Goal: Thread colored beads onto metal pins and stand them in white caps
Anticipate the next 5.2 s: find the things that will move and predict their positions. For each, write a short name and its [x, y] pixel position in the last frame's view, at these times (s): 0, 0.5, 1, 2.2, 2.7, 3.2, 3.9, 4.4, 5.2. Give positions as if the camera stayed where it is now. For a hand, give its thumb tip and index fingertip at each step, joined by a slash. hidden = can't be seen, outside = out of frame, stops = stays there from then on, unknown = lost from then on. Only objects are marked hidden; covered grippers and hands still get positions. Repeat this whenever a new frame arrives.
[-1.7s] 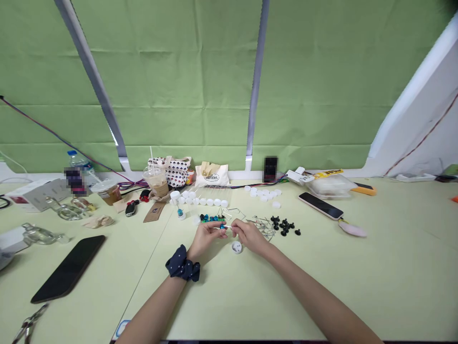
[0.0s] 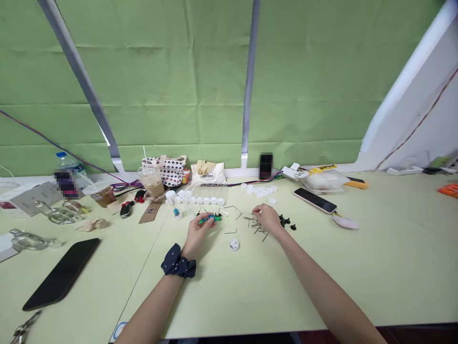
blue bead: [211, 219] [212, 218] [213, 218] [214, 218] [222, 223] [222, 225] [220, 223] [220, 221] [225, 226]
bent metal pin: hidden hidden hidden [246, 215] [227, 225] [227, 225] [225, 223] [226, 222] [228, 227]
left hand: [214, 219]/[214, 215] [213, 218]/[214, 214] [212, 218]/[214, 214] [211, 219]/[213, 214] [219, 226]/[220, 219] [220, 227]/[221, 220] [219, 225]/[219, 219] [219, 224]/[220, 217] [224, 229]/[225, 222]
right hand: [257, 213]/[253, 213] [261, 217]/[258, 219] [259, 224]/[256, 225] [247, 207]/[248, 209] [225, 231]/[227, 227] [226, 228]/[229, 223] [227, 225]/[227, 219] [230, 219]/[229, 227] [230, 222]/[226, 222]

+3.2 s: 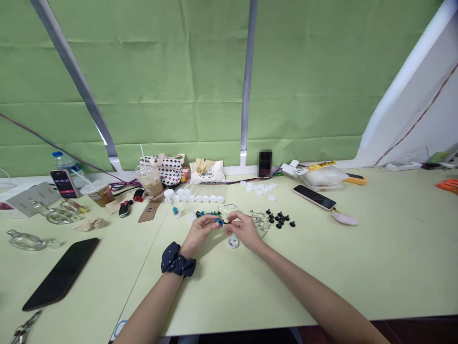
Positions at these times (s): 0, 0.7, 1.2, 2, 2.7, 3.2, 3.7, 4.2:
right hand: [225, 226]/[228, 221] [226, 223]/[226, 217] [228, 217]/[228, 225] [228, 220]/[225, 220] [232, 218]/[228, 224] [232, 223]/[226, 225] stops

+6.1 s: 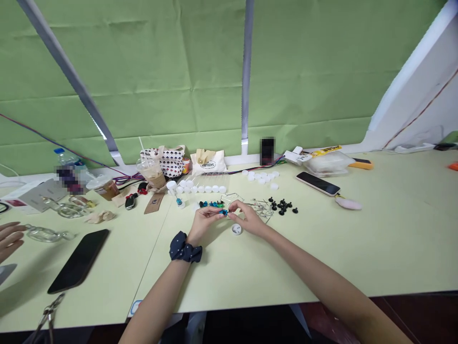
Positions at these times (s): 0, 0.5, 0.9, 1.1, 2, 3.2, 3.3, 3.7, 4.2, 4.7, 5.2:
blue bead: [225, 213] [226, 215] [226, 215] [227, 215] [223, 215] [230, 221] [230, 221] [226, 215] [200, 188] [199, 200] [200, 206]
bent metal pin: [228, 213] [229, 214] [229, 214] [231, 215] [227, 214] [233, 216] [233, 214] [231, 210] [205, 185] [202, 195] [203, 198]
clear tube with white base: hidden hidden hidden hidden hidden [193, 205] [193, 205] [194, 206] [197, 208] [199, 210] [201, 210]
left hand: [224, 216]/[223, 210] [225, 218]/[225, 212] [225, 217]/[224, 211] [224, 218]/[224, 213] [223, 216]/[224, 211] [234, 224]/[237, 220] [234, 224]/[237, 220] [215, 208]/[211, 203] [199, 200]/[192, 190] [202, 206]/[197, 192] [205, 208]/[199, 193]
right hand: [230, 213]/[229, 211] [230, 213]/[230, 215] [229, 216]/[229, 215] [232, 210]/[231, 219] [229, 216]/[227, 215] [233, 210]/[233, 208] [233, 210]/[234, 208] [235, 201]/[236, 201] [212, 174]/[211, 176] [206, 189]/[206, 188] [205, 193]/[204, 195]

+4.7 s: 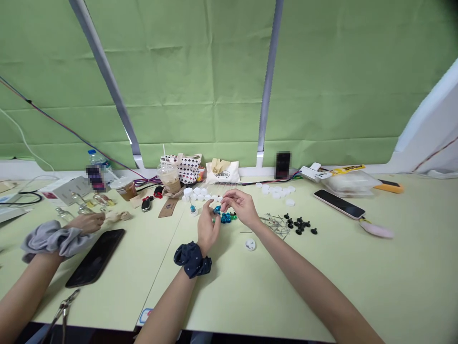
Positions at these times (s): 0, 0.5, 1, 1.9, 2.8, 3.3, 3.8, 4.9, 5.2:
blue bead: [217, 209] [217, 216] hidden hidden hidden hidden hidden [214, 230] [214, 230]
clear tube with white base: [214, 219] [217, 219] [218, 219] [216, 227] [215, 220] [217, 222] [218, 228] [213, 226] [213, 226]
left hand: [217, 216]/[213, 200] [220, 218]/[215, 202] [221, 219]/[220, 208] [220, 217]/[215, 200] [223, 216]/[217, 206] [227, 219]/[221, 211] [222, 215]/[221, 217] [212, 214]/[218, 222] [208, 208]/[218, 221]
right hand: [225, 199]/[224, 198] [223, 203]/[222, 205] [224, 204]/[225, 205] [241, 215]/[241, 215] [249, 210]/[242, 208] [219, 209]/[217, 205] [213, 210]/[206, 211] unknown

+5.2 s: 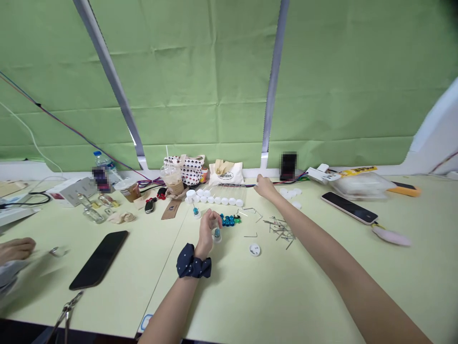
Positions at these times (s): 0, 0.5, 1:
white cap: [258, 185] [213, 212] [214, 216]
left hand: [211, 211]/[221, 224] [205, 208]/[221, 220] [211, 210]/[218, 212]
right hand: [255, 187]/[257, 182] [213, 216]/[211, 209] [213, 222]/[213, 213]

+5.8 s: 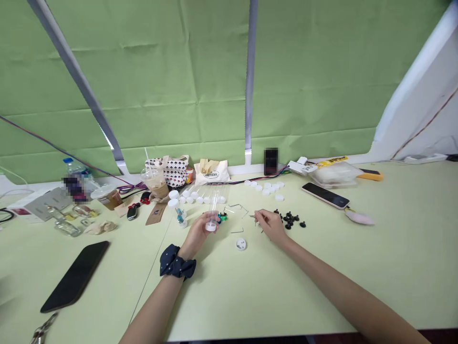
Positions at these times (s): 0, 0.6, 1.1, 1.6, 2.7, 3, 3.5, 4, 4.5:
clear tube with white base: [213, 214] [207, 218] [208, 219] [207, 222] [196, 222] [198, 222] stops
green bead: [225, 219] [225, 219] [225, 219] [225, 219] [231, 217] [238, 215] [238, 216] [226, 228] [222, 225]
left hand: [210, 219]/[218, 214] [207, 217]/[213, 215] [210, 219]/[212, 217] [210, 224]/[209, 219] [198, 216]/[186, 206] [202, 217]/[192, 204] [212, 223]/[197, 211] [230, 231]/[233, 225] [227, 227]/[228, 228]
right hand: [256, 212]/[255, 219] [258, 214]/[255, 215] [263, 210]/[260, 212] [254, 220]/[252, 219] [234, 219]/[231, 219] [241, 218]/[237, 216] [240, 216]/[240, 213] [244, 218]/[244, 220] [260, 219]/[260, 221]

